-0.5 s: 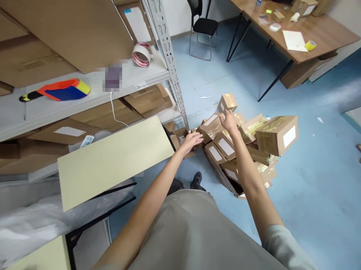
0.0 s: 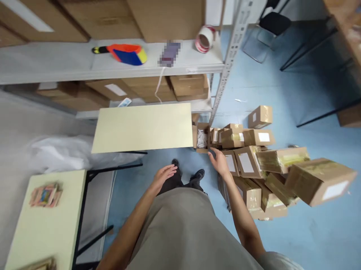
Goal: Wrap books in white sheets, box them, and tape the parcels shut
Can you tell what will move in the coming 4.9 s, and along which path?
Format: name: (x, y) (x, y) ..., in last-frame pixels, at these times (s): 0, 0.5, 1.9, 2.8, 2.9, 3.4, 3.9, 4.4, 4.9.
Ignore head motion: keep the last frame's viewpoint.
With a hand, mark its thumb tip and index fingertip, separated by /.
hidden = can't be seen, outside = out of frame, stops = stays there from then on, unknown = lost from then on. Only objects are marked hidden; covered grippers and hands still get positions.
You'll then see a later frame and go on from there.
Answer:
pink book with blue landscape cover: (45, 196) (45, 196) (45, 196) (39, 204) (36, 204) (16, 180) (58, 141) (99, 121) (104, 120)
left hand: (173, 167)/(175, 166) (123, 178)/(131, 177) (20, 216)/(31, 214) (37, 211)/(41, 213) (29, 214)/(33, 216) outside/(7, 193) (26, 151)/(51, 142) (82, 122)/(97, 125) (98, 127)/(103, 121)
right hand: (209, 152)/(208, 148) (147, 173)/(148, 166) (41, 191)/(41, 192) (42, 202)/(45, 201) (40, 202)/(44, 200) (11, 183)/(34, 175) (51, 144)/(69, 142) (101, 119)/(112, 118) (95, 117)/(105, 123)

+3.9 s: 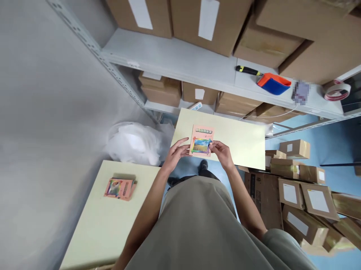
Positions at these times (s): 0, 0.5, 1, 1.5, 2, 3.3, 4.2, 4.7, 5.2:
pink book with blue landscape cover: (201, 141) (231, 130) (236, 131) (236, 132) (233, 130) (243, 135) (240, 132) (240, 130) (241, 129)
left hand: (187, 146)/(188, 139) (232, 131)/(226, 133) (239, 138)/(234, 132) (235, 131)/(229, 132) (238, 138)/(235, 134) (236, 132)/(232, 135) (239, 128)/(231, 138) (237, 123)/(234, 124) (248, 134)/(249, 129)
right hand: (210, 145)/(209, 144) (242, 131)/(240, 130) (241, 129)/(235, 134) (246, 131)/(236, 132) (236, 134)/(230, 133) (257, 135)/(252, 137) (255, 128)/(251, 136) (255, 127)/(245, 133) (238, 132)/(236, 132)

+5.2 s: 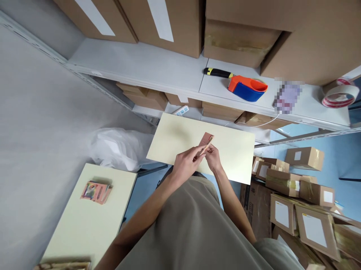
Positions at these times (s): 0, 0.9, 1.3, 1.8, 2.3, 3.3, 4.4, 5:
pink book with blue landscape cover: (205, 145) (175, 137) (174, 128) stops
white foam wrapping sheet: hidden hidden hidden hidden (114, 146) (110, 146) (157, 137) (203, 155)
left hand: (203, 154)/(206, 149) (162, 140)/(166, 135) (160, 134)/(163, 129) (112, 139)/(114, 135) (109, 144)/(115, 140) (112, 145)/(113, 142) (138, 132)/(147, 133) (190, 147)/(189, 149)
right hand: (199, 149)/(200, 147) (177, 137)/(178, 137) (177, 133)/(179, 130) (147, 138)/(147, 138) (125, 141)/(124, 141) (109, 140)/(107, 140) (152, 119)/(162, 122) (212, 138)/(211, 142)

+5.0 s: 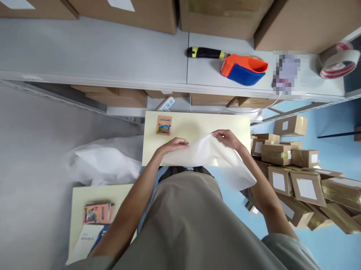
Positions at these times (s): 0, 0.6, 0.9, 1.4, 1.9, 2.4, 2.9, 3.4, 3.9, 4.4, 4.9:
pink book with blue landscape cover: (164, 125) (164, 125) (164, 125) (164, 125) (164, 125) (164, 125) (164, 125) (164, 125) (164, 120) (210, 144) (225, 146)
white foam wrapping sheet: (206, 152) (207, 152) (205, 152) (199, 148) (199, 148) (199, 148) (198, 147) (199, 149) (200, 145) stops
left hand: (189, 147)/(188, 148) (190, 148)/(187, 145) (186, 149)/(185, 145) (173, 139)/(174, 137) (180, 148)/(182, 137) (176, 154)/(176, 142) (160, 138)/(159, 132) (159, 130)/(159, 132) (159, 124)/(158, 127) (207, 149)/(204, 151) (219, 152)/(220, 152)
right hand: (213, 134)/(211, 137) (227, 145)/(225, 142) (229, 139)/(226, 138) (227, 138)/(226, 135) (201, 153)/(212, 143) (202, 152)/(213, 143) (166, 147)/(167, 137) (168, 147)/(168, 138) (172, 141)/(176, 133) (215, 149)/(215, 148) (229, 150)/(229, 150)

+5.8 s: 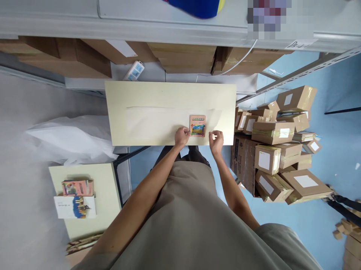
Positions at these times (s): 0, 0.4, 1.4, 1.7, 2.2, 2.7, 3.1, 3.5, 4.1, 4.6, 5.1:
pink book with blue landscape cover: (197, 125) (198, 123) (195, 121) (190, 118) (187, 125) (185, 125) (182, 124) (186, 123) (187, 122) (172, 119) (169, 120)
white foam wrapping sheet: (174, 125) (169, 125) (166, 122) (163, 123) (159, 123) (161, 119) (160, 117) (163, 117) (166, 122) (156, 121) (156, 123)
left hand: (189, 132)/(190, 130) (192, 129)/(191, 130) (193, 134)/(192, 132) (194, 136)/(192, 133) (190, 136)/(190, 133) (184, 135)/(187, 140) (171, 130)/(173, 127) (172, 133)/(178, 124) (176, 135)/(181, 127) (160, 130)/(164, 125) (141, 133)/(147, 129)
right hand: (211, 132)/(211, 134) (191, 135)/(189, 131) (200, 124)/(204, 118) (195, 121)/(200, 111) (189, 121)/(184, 122) (187, 117)/(189, 115) (187, 116)/(189, 112) (192, 114)/(192, 111) (191, 129)/(193, 130) (170, 130)/(171, 129) (162, 131)/(165, 129)

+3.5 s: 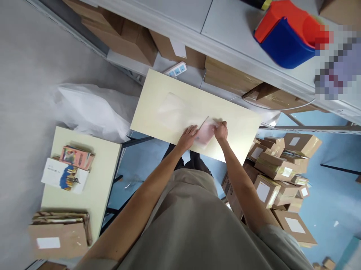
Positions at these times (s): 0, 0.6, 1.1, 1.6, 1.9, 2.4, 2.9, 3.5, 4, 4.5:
pink book with blue landscape cover: (206, 132) (208, 132) (199, 126) (194, 125) (194, 126) (187, 126) (175, 120) (176, 121) (176, 120) (165, 115)
white foam wrapping sheet: (188, 120) (189, 125) (181, 121) (179, 122) (179, 123) (176, 123) (169, 119) (170, 120) (175, 120) (165, 116)
left hand: (192, 137)/(200, 131) (194, 141)/(201, 134) (182, 131)/(187, 127) (164, 127)/(169, 126) (158, 124)/(164, 122) (156, 129)/(164, 129) (152, 130)/(162, 127) (162, 120)/(160, 118) (173, 122)/(176, 121) (167, 119)/(169, 119)
right hand: (215, 126)/(216, 124) (210, 140)/(211, 142) (192, 134)/(193, 133) (183, 132)/(186, 131) (187, 132)/(197, 132) (189, 134)/(191, 132) (167, 128)/(168, 124) (177, 126)/(183, 126) (180, 128)/(180, 128) (160, 120)/(166, 122)

